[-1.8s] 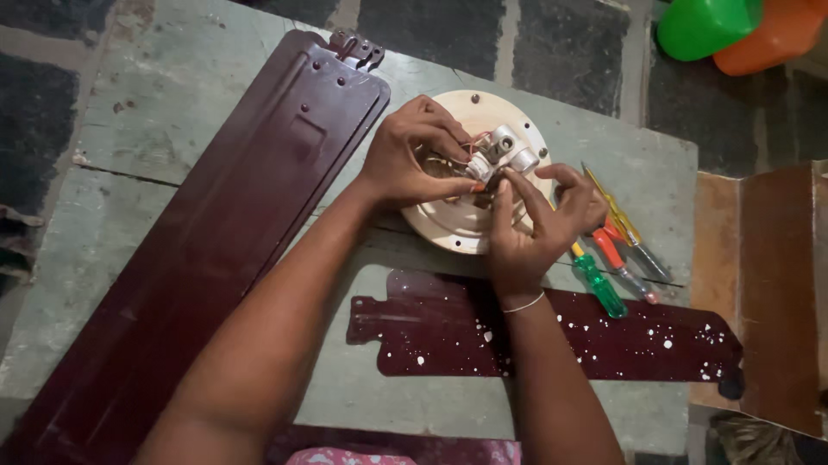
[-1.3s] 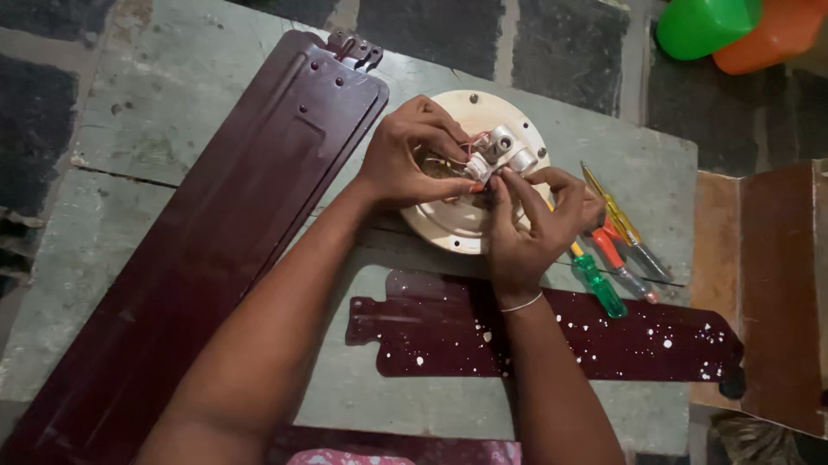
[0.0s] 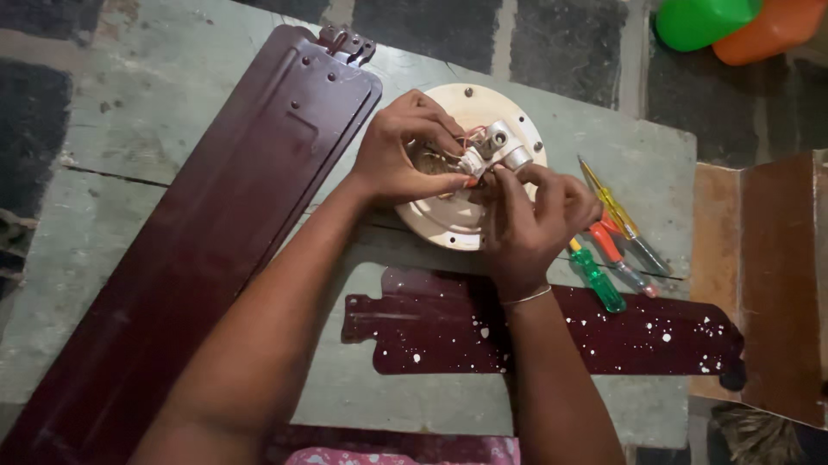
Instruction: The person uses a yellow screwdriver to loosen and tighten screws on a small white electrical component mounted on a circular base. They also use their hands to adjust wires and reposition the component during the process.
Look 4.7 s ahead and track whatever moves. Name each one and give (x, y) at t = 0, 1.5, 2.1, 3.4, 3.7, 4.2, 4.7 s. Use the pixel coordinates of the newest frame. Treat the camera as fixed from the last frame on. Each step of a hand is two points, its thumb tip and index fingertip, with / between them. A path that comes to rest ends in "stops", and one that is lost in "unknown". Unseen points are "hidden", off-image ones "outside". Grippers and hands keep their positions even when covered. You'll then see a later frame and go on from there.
white capacitor with terminal bracket: (499, 152) (499, 152) (494, 152) (500, 168) (500, 170) (523, 150) (525, 142)
left hand: (462, 182)/(453, 155) (464, 180)/(452, 155) (460, 183)/(451, 154) (445, 174)/(464, 124) (454, 182)/(470, 127) (470, 175)/(480, 110) (472, 173)/(482, 121)
right hand: (492, 181)/(498, 170) (488, 178)/(498, 163) (510, 177)/(519, 173) (488, 196)/(558, 134) (480, 195)/(549, 126) (512, 172)/(554, 130) (527, 155)/(556, 128)

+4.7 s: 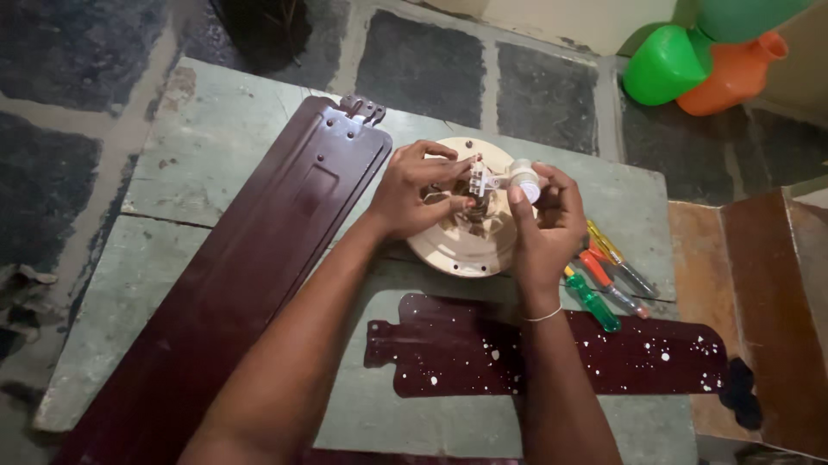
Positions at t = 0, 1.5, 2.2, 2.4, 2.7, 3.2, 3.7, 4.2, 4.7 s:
white capacitor with terminal bracket: (512, 180) (511, 170) (546, 203) (549, 203) (542, 221) (550, 217) (554, 197) (547, 195) (542, 198)
left hand: (470, 208)/(475, 164) (462, 209)/(467, 183) (456, 194)/(459, 174) (456, 208)/(464, 178) (450, 188)/(454, 168) (436, 180)/(455, 175) (455, 191)/(460, 178) (477, 215)/(474, 211) (480, 219)/(495, 181)
right hand: (514, 190)/(538, 166) (503, 186)/(523, 154) (550, 200)/(572, 183) (557, 203)/(577, 187) (545, 226)/(564, 211) (568, 211)/(571, 195) (564, 211)/(585, 193) (555, 201)/(570, 189) (549, 202)/(566, 192)

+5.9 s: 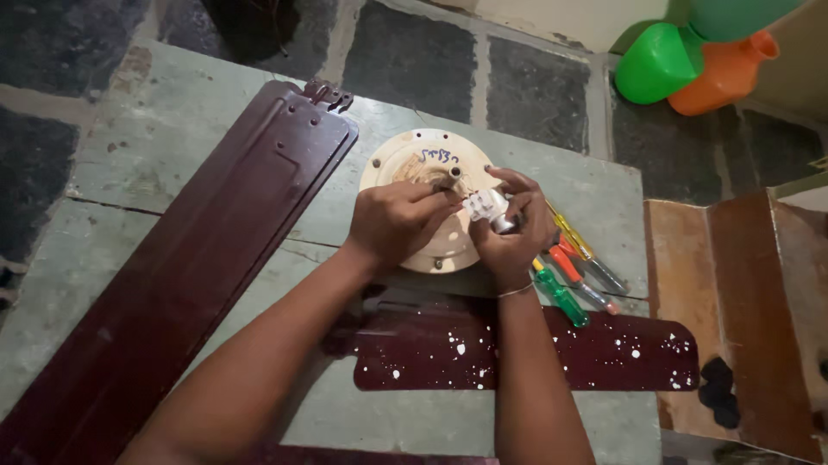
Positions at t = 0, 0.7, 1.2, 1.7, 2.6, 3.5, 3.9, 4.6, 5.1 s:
white capacitor with terminal bracket: (493, 211) (495, 209) (503, 211) (507, 208) (521, 178) (516, 175) (518, 175) (511, 185) (509, 184)
left hand: (455, 209)/(450, 203) (451, 205)/(450, 202) (444, 200)/(437, 200) (443, 195)/(436, 156) (447, 204)/(446, 184) (451, 201)/(447, 181) (445, 200)/(446, 178) (471, 300)/(471, 282) (466, 352)/(466, 337)
right hand: (481, 203)/(508, 212) (482, 208)/(503, 175) (485, 205)/(513, 191) (490, 208)/(524, 198) (513, 179)/(540, 169) (507, 177)/(535, 168) (512, 179)/(535, 169) (509, 186)/(528, 175) (506, 186)/(527, 173)

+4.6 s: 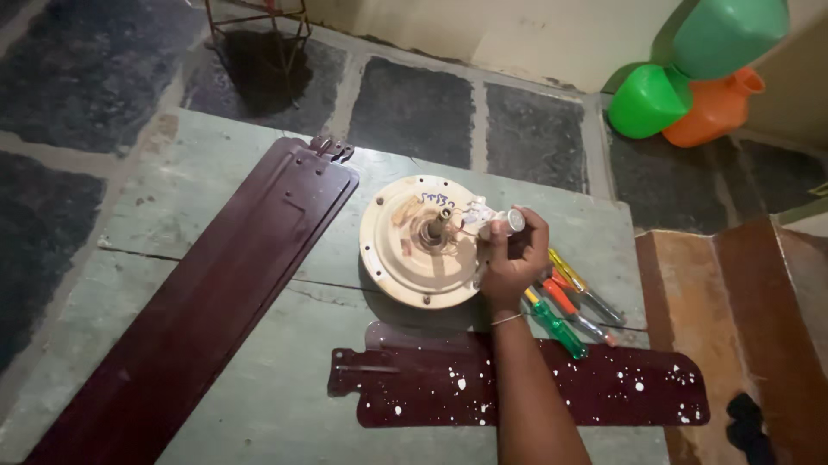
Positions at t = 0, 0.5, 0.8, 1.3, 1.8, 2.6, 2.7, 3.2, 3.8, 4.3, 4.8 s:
white capacitor with terminal bracket: (499, 220) (497, 220) (495, 218) (492, 218) (492, 228) (442, 256) (438, 251) (405, 225) (392, 209) (414, 232) (421, 244)
left hand: (464, 332)/(462, 314) (464, 384)/(463, 369) (459, 388)/(458, 375) (459, 345)/(457, 336) (425, 228)/(427, 229) (434, 256)/(426, 245) (430, 254)/(421, 243) (412, 241)/(419, 231) (398, 213)/(405, 217) (416, 240)/(427, 247) (431, 260)/(419, 255)
right hand: (497, 221)/(515, 210) (494, 221)/(513, 208) (493, 221)/(512, 210) (488, 220)/(508, 211) (486, 227)/(512, 224) (433, 285)/(436, 261) (435, 279)/(435, 259) (529, 229)/(522, 239) (429, 254)/(448, 230) (432, 252)/(445, 234) (445, 250)/(450, 245)

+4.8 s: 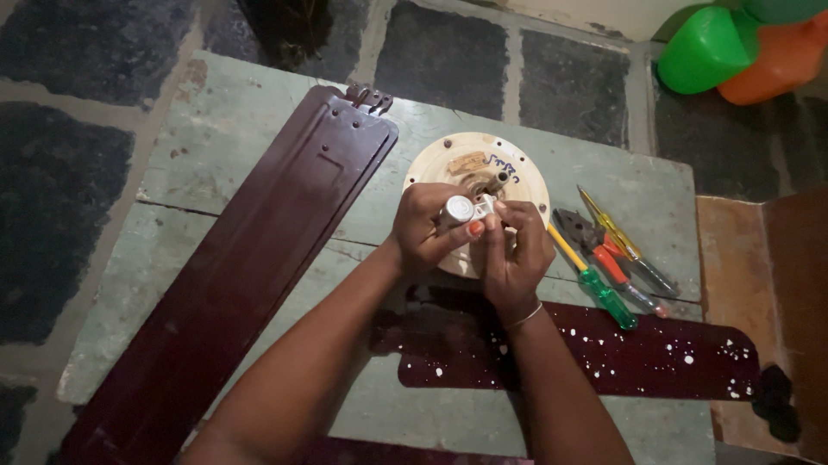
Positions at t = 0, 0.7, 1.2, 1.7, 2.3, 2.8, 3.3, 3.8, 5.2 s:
white capacitor with terminal bracket: (467, 209) (473, 215) (466, 205) (457, 203) (455, 204) (450, 208) (457, 211) (455, 206) (509, 210)
left hand: (480, 227)/(464, 220) (483, 234)/(471, 215) (473, 224)/(468, 207) (454, 225)/(457, 210) (453, 223)/(457, 207) (444, 225)/(453, 197) (461, 228)/(458, 186) (458, 227)/(455, 184) (492, 214)/(504, 188)
right hand: (492, 216)/(498, 211) (496, 218)/(502, 205) (496, 222)/(497, 200) (498, 222)/(493, 200) (495, 230)/(492, 202) (472, 227)/(480, 190) (461, 223)/(478, 205) (461, 225)/(476, 224) (527, 208)/(524, 189)

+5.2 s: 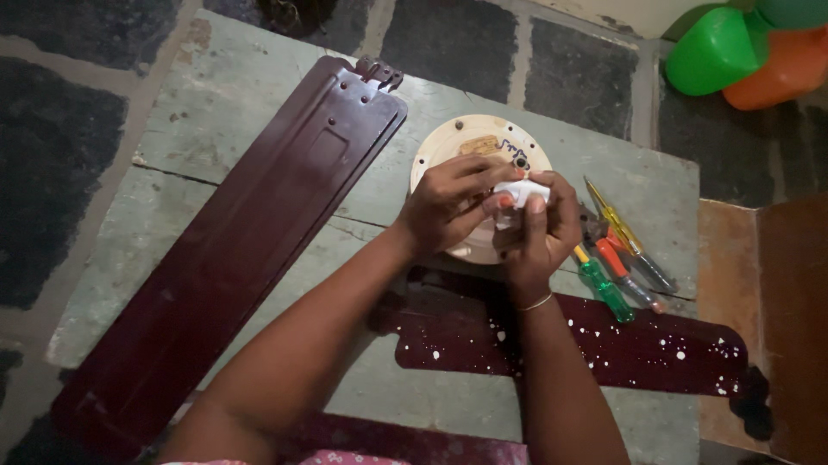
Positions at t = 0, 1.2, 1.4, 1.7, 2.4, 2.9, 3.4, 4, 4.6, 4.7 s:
white capacitor with terminal bracket: (520, 198) (527, 195) (527, 196) (526, 196) (522, 196) (560, 193) (561, 194) (518, 205) (461, 130) (457, 126)
left hand: (503, 200)/(518, 174) (507, 211)/(526, 166) (490, 208)/(524, 168) (489, 206)/(524, 166) (513, 215)/(525, 169) (475, 161)/(495, 134) (520, 225)/(519, 183) (517, 231)/(486, 200) (453, 155)/(461, 145) (452, 149)/(458, 148)
right hand: (538, 196)/(536, 177) (558, 193)/(541, 175) (556, 194)/(542, 177) (555, 194)/(540, 178) (549, 193)/(539, 175) (600, 196)/(585, 172) (609, 204)/(592, 178) (564, 212)/(554, 184) (603, 213)/(608, 213) (614, 209)/(619, 207)

